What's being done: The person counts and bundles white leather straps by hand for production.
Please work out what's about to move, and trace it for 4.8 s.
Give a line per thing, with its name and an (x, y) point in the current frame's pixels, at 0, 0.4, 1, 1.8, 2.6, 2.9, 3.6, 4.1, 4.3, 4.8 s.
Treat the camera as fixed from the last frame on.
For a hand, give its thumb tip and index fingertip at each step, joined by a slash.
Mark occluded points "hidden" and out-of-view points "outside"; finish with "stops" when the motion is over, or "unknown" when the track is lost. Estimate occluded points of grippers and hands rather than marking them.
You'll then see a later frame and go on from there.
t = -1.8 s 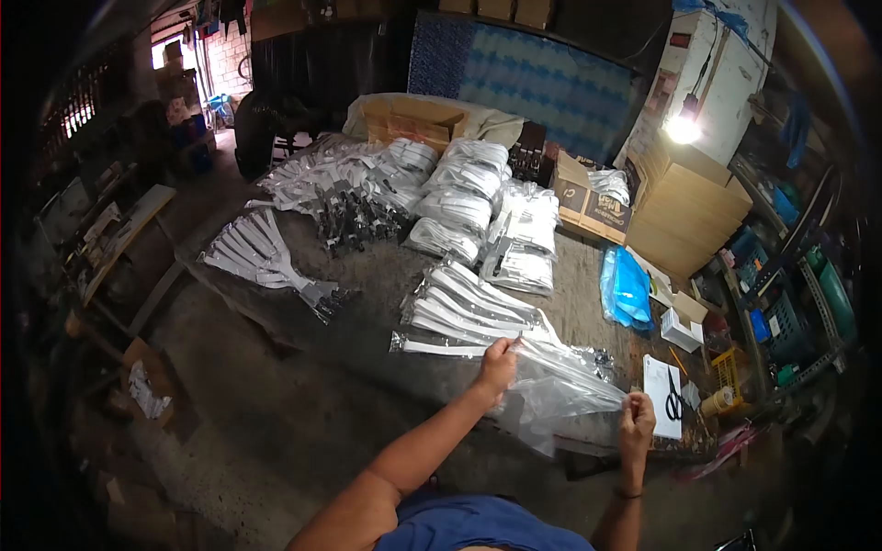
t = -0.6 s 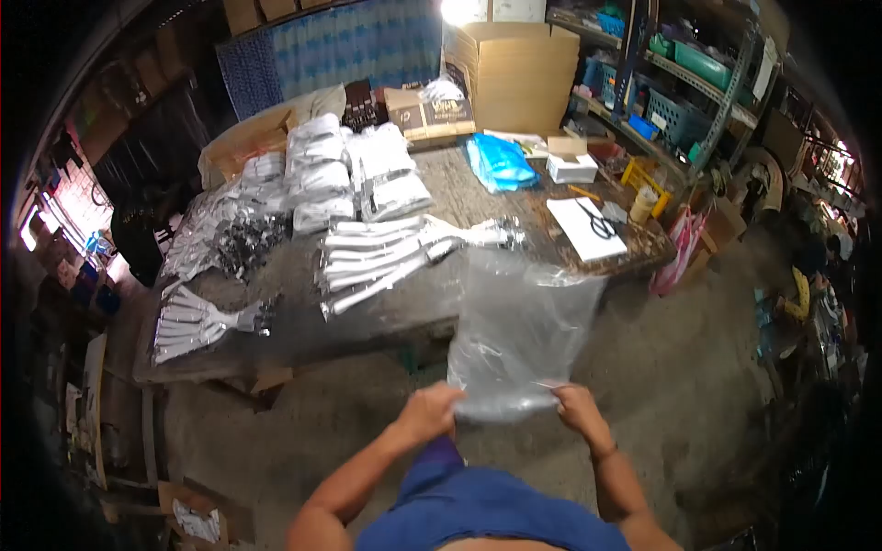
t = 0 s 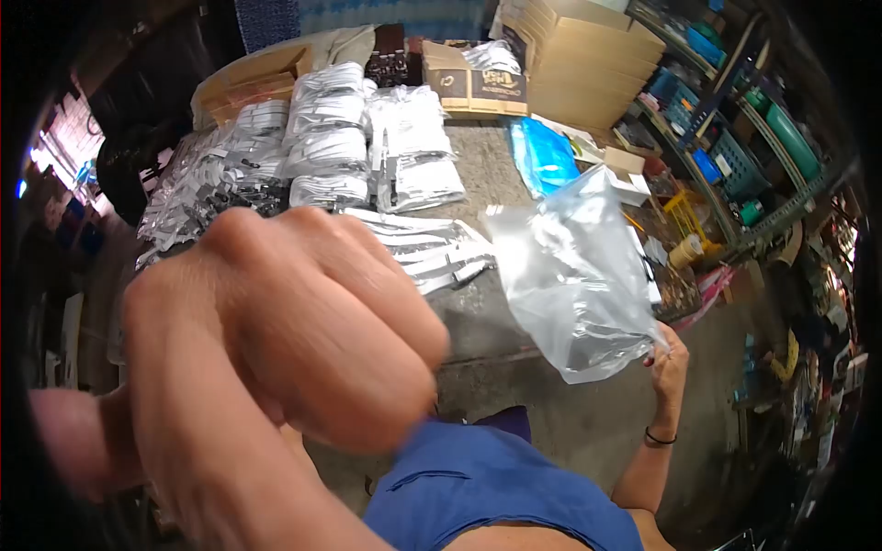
clear plastic bag: (579, 282) (574, 170) (492, 178) (530, 189) stops
bundle of white straps in clear sleeves: (427, 251) (427, 251) (427, 251) (439, 263) (455, 206) (514, 148) (530, 143) (533, 127) (541, 123) (545, 116)
right hand: (658, 345)/(650, 324) (625, 225)/(620, 212) (539, 186)/(534, 184) (501, 267)/(498, 243) (521, 168)/(508, 137) (562, 102)/(539, 77) (619, 100)/(587, 68) (610, 73)/(579, 43) (613, 61)/(582, 28) (616, 56)/(580, 20)

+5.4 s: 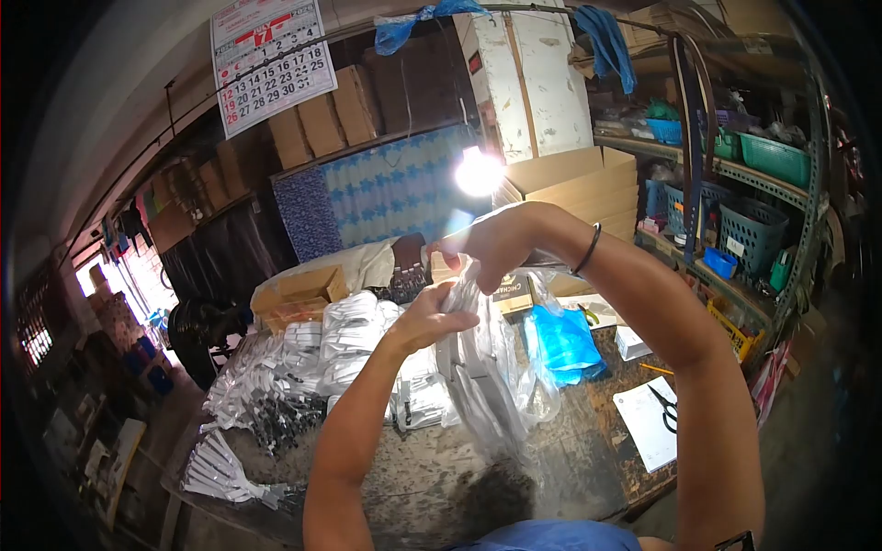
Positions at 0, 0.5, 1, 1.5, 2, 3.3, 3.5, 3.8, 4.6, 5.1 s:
bundle of white straps in clear sleeves: (475, 351) (472, 357) (484, 354) (469, 365) (470, 367) (490, 370) (488, 384) (476, 403) (512, 482) (528, 482)
left hand: (477, 318)/(473, 298) (467, 322)/(470, 292) (473, 315)/(488, 282) (481, 329)/(483, 299) (479, 321)/(479, 277) (501, 421)/(510, 380) (491, 430)/(501, 388) (480, 448)/(494, 416) (493, 523)/(538, 490) (504, 524)/(555, 492)
right hand: (486, 285)/(454, 255) (476, 289)/(444, 258) (490, 290)/(460, 256) (514, 338)/(477, 276) (486, 307)/(473, 289) (481, 316)/(459, 301) (484, 324)/(459, 309) (484, 354)/(460, 341) (545, 448)/(525, 435) (580, 440)/(551, 430)

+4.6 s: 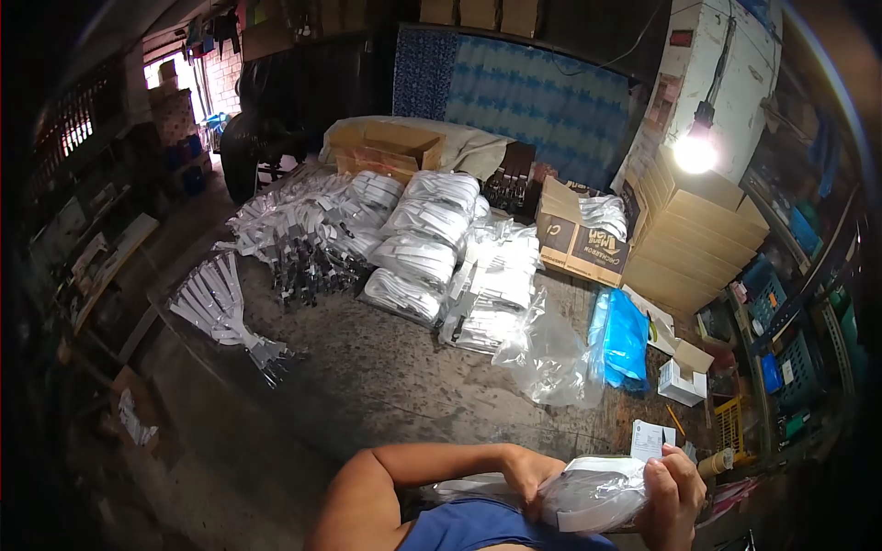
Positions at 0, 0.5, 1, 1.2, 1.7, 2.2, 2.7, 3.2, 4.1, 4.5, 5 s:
bundle of white straps in clear sleeves: (586, 493) (593, 496) (593, 510) (596, 503) (616, 366) (609, 325) (593, 298) (594, 286) (596, 271) (622, 281) (611, 283)
left hand: (533, 519)/(584, 501) (541, 523)/(591, 506) (536, 535)/(581, 519) (539, 533)/(575, 516) (555, 415)/(579, 374) (578, 372)/(591, 326) (574, 351)/(580, 301) (586, 341)/(596, 291) (593, 310)/(598, 269) (635, 318)/(628, 266) (625, 318)/(621, 267)
right hand: (647, 481)/(651, 467) (668, 484)/(662, 467) (659, 499)/(665, 483) (658, 486)/(669, 465) (683, 345)/(721, 281) (672, 262)/(671, 226) (646, 227)/(644, 191) (631, 208)/(630, 176) (644, 218)/(637, 173) (680, 288)/(641, 244) (675, 294)/(634, 243)

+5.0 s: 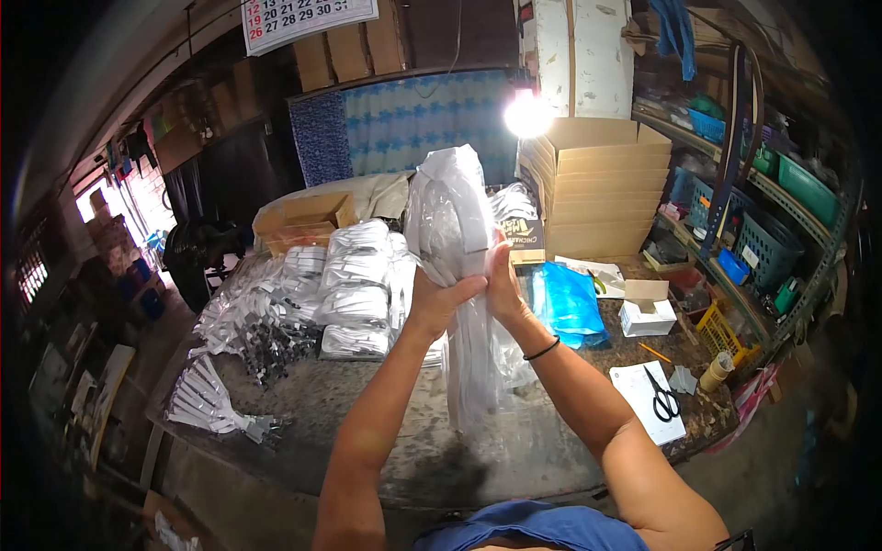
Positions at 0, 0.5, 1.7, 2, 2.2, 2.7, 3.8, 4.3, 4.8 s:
bundle of white straps in clear sleeves: (458, 259) (427, 252) (443, 250) (388, 315) (372, 346) (409, 332) (456, 309) (465, 307) (473, 297)
left hand: (478, 281)/(465, 243) (453, 272)/(435, 235) (464, 268)/(442, 236) (413, 339)/(395, 301) (368, 359)/(368, 322) (424, 359)/(416, 328) (418, 301)/(449, 299) (453, 321)/(439, 293) (486, 348)/(478, 310)
right hand: (508, 242)/(478, 218) (478, 234)/(454, 209) (523, 353)/(453, 366) (548, 356)/(491, 333) (548, 356)/(495, 328) (506, 384)/(499, 313) (446, 345)/(447, 290) (456, 336)/(455, 292) (467, 325)/(459, 292)

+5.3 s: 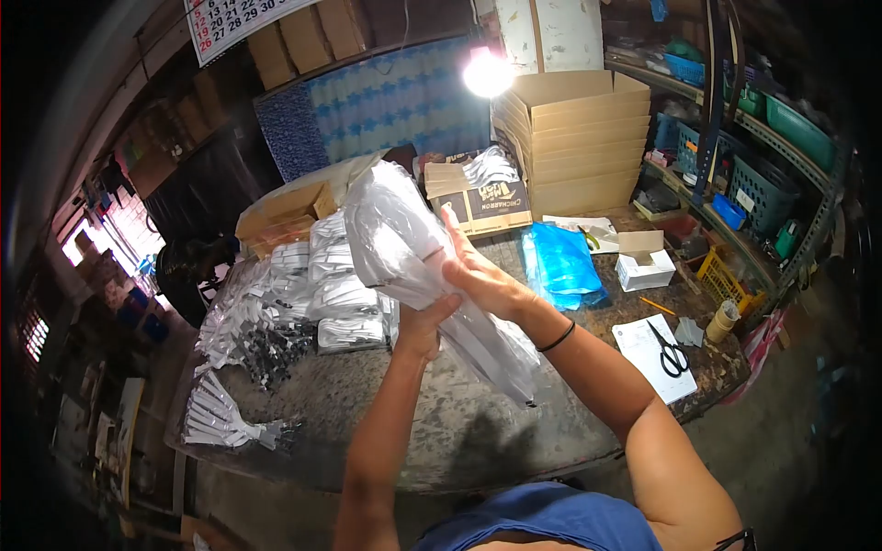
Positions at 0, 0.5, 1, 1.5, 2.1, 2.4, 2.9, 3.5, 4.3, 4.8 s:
bundle of white straps in clear sleeves: (425, 269) (428, 267) (429, 271) (416, 278) (435, 266) (440, 253) (457, 365) (469, 382) (486, 304) (496, 302)
left hand: (460, 298)/(441, 264) (462, 301)/(451, 266) (459, 309)/(454, 265) (448, 307)/(446, 271) (465, 293)/(465, 264) (476, 278)/(472, 252) (509, 360)/(510, 314) (479, 355)/(483, 321) (499, 348)/(493, 325) (501, 355)/(509, 323)
right hand: (441, 269)/(443, 218) (459, 272)/(446, 229) (461, 304)/(453, 235) (445, 303)/(447, 243) (491, 297)/(497, 233) (563, 358)/(508, 369) (573, 360)/(520, 338) (569, 348)/(503, 324) (536, 405)/(486, 418) (524, 332)/(528, 278)

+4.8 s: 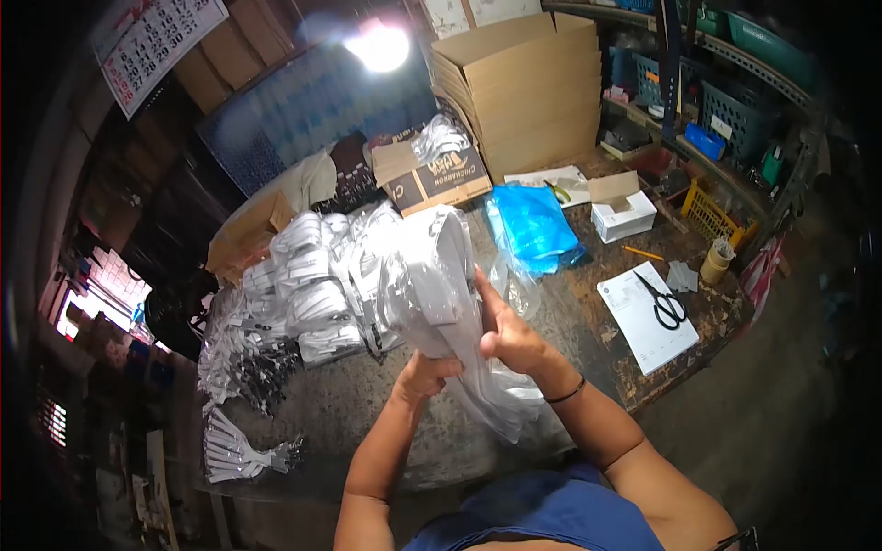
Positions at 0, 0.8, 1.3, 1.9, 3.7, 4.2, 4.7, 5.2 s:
bundle of white straps in clear sleeves: (441, 303) (392, 339) (376, 347) (389, 317) (410, 315) (443, 416) (409, 334) (382, 323)
left hand: (457, 361)/(464, 321) (413, 364)/(420, 304) (381, 333)/(344, 232) (368, 269)/(366, 232) (377, 335)/(367, 299) (440, 414)/(443, 340) (427, 410)/(415, 338) (403, 373)/(396, 307)
right hand: (473, 337)/(474, 268) (378, 303)/(359, 250) (359, 288)/(331, 244) (382, 219)/(299, 178) (381, 240)/(328, 229) (448, 370)/(368, 365) (382, 248)/(354, 237) (328, 230)/(306, 226)

